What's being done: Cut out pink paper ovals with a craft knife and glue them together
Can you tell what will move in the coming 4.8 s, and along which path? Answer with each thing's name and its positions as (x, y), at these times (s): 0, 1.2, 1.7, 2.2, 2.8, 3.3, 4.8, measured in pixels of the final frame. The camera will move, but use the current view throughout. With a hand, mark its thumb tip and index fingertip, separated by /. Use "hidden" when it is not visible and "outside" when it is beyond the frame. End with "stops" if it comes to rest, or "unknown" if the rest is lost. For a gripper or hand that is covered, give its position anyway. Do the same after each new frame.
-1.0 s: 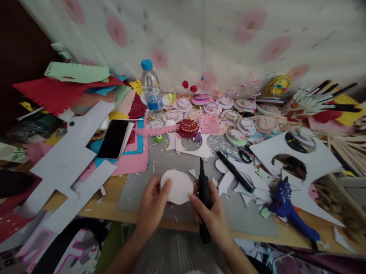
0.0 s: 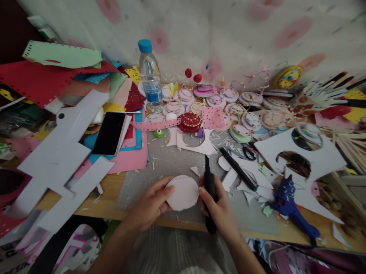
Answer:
stack of pale pink paper ovals: (182, 193) (192, 190) (191, 206) (189, 204) (176, 185) (184, 193) (182, 196)
black craft knife: (210, 195) (218, 192) (212, 190) (213, 190) (211, 199) (221, 189) (227, 191)
left hand: (177, 186)/(182, 179) (188, 202)/(191, 174) (187, 181)/(206, 202) (187, 189)/(204, 199) (166, 168)/(180, 169) (177, 169)/(189, 177) (187, 206)/(189, 184)
right hand: (198, 187)/(199, 182) (203, 183)/(207, 178) (197, 196)/(202, 183) (196, 191)/(201, 181) (196, 189)/(202, 185) (201, 188)/(209, 182) (209, 184)/(216, 185)

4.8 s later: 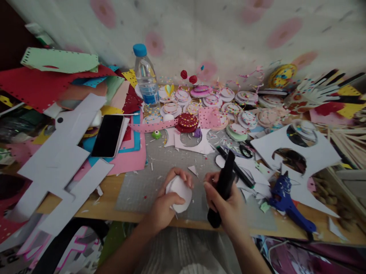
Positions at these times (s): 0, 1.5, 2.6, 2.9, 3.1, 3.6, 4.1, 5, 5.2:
stack of pale pink paper ovals: (179, 194) (186, 188) (177, 186) (181, 195) (178, 199) (179, 189) (181, 187) stops
black craft knife: (224, 188) (209, 195) (207, 194) (209, 189) (208, 192) (205, 195) (209, 192) (204, 188) (204, 189)
left hand: (185, 204)/(186, 183) (180, 182)/(183, 180) (173, 182)/(179, 180) (180, 201)/(183, 196) (177, 201)/(187, 192) (168, 192)/(184, 180) (170, 189)/(176, 176) (170, 188)/(180, 179) (172, 188)/(180, 181)
right hand: (205, 182)/(213, 183) (195, 188)/(198, 185) (191, 189)/(194, 188) (192, 189)/(194, 188) (191, 196)/(191, 194) (191, 190)/(191, 184) (193, 187)/(193, 183) (187, 182)/(189, 179) (187, 184)/(189, 180)

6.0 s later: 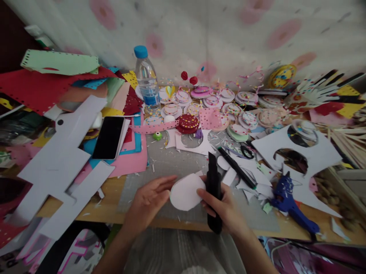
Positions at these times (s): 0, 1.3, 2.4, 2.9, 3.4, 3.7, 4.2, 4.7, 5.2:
stack of pale pink paper ovals: (187, 193) (182, 196) (180, 205) (181, 204) (178, 193) (179, 193) (179, 194) stops
black craft knife: (214, 193) (210, 193) (204, 189) (206, 189) (218, 194) (204, 206) stops
left hand: (170, 188)/(177, 178) (183, 199)/(183, 206) (188, 210)/(193, 192) (187, 208)/(197, 191) (183, 197)/(190, 186) (178, 202)/(185, 180) (178, 207)/(189, 181) (177, 210)/(189, 188) (180, 208)/(188, 186)
right hand: (198, 188)/(199, 181) (194, 188)/(197, 188) (186, 197)/(188, 192) (188, 194)/(189, 192) (207, 191)/(202, 188) (193, 212)/(196, 206) (194, 216)/(196, 208) (196, 217)/(197, 209) (197, 216)/(199, 210)

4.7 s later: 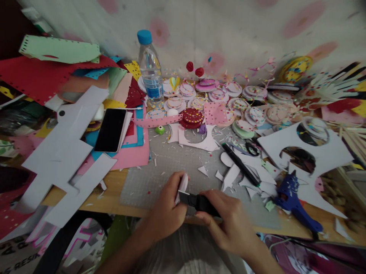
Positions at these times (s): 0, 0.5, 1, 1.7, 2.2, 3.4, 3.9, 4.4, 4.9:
stack of pale pink paper ovals: (181, 190) (182, 190) (180, 190) (177, 192) (174, 192) (176, 187) (177, 192) (187, 189) (183, 197)
black craft knife: (206, 205) (207, 204) (207, 204) (203, 205) (213, 197) (200, 201) (213, 187) (218, 192) (211, 192)
left hand: (179, 204)/(191, 183) (181, 202)/(191, 181) (178, 200)/(188, 179) (175, 201)/(185, 177) (173, 197)/(182, 175) (175, 195)/(185, 181) (175, 196)/(185, 178) (182, 202)/(182, 164) (185, 199)/(180, 208)
right hand: (197, 212)/(198, 204) (199, 212)/(201, 205) (204, 203)/(206, 197) (195, 214)/(198, 207) (205, 198)/(208, 198) (192, 206)/(197, 203) (202, 185)/(202, 190) (196, 187)/(201, 190) (197, 191)/(197, 185)

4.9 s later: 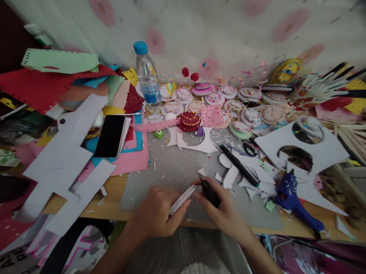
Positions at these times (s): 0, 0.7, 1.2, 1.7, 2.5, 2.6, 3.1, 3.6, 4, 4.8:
stack of pale pink paper ovals: (182, 200) (174, 194) (176, 193) (175, 203) (178, 179) (177, 180) (176, 187) (178, 189) (172, 191) (166, 191)
black craft knife: (210, 194) (217, 191) (201, 203) (222, 191) (204, 196) (202, 198) (210, 198) (201, 196) (197, 200) (203, 193)
left hand: (184, 202)/(181, 212) (175, 195)/(177, 198) (173, 195)/(178, 194) (174, 204)/(168, 204) (186, 180)/(179, 172) (185, 181)/(179, 172) (185, 200)/(185, 181) (185, 203)/(187, 185) (182, 205)/(183, 186) (175, 206)/(176, 183)
right hand: (197, 194)/(196, 188) (206, 190)/(208, 188) (192, 208)/(196, 205) (214, 187)/(211, 191) (185, 194)/(185, 196) (183, 198)/(182, 198) (199, 203)/(203, 201) (193, 197)/(203, 198) (189, 207)/(201, 206) (194, 195)/(204, 198)

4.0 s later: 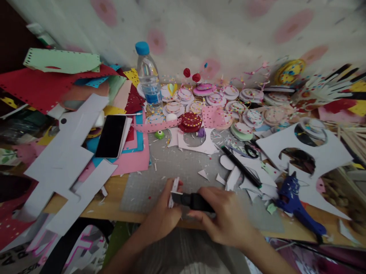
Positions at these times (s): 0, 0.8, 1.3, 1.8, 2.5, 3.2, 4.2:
stack of pale pink paper ovals: (173, 193) (167, 193) (173, 200) (186, 193) (177, 192) (178, 202) (174, 206)
black craft knife: (199, 202) (205, 195) (219, 186) (213, 197) (210, 203) (216, 181) (219, 182)
left hand: (183, 207)/(184, 188) (176, 208)/(177, 185) (175, 216)/(182, 186) (183, 202)/(183, 168) (179, 203)/(181, 194) (180, 214)/(184, 198) (179, 211)/(186, 195)
right hand: (191, 210)/(203, 209) (196, 197)/(206, 200) (206, 185)/(213, 191) (193, 191)/(197, 195) (197, 210)/(201, 205) (202, 185)/(209, 189) (205, 187)/(214, 191)

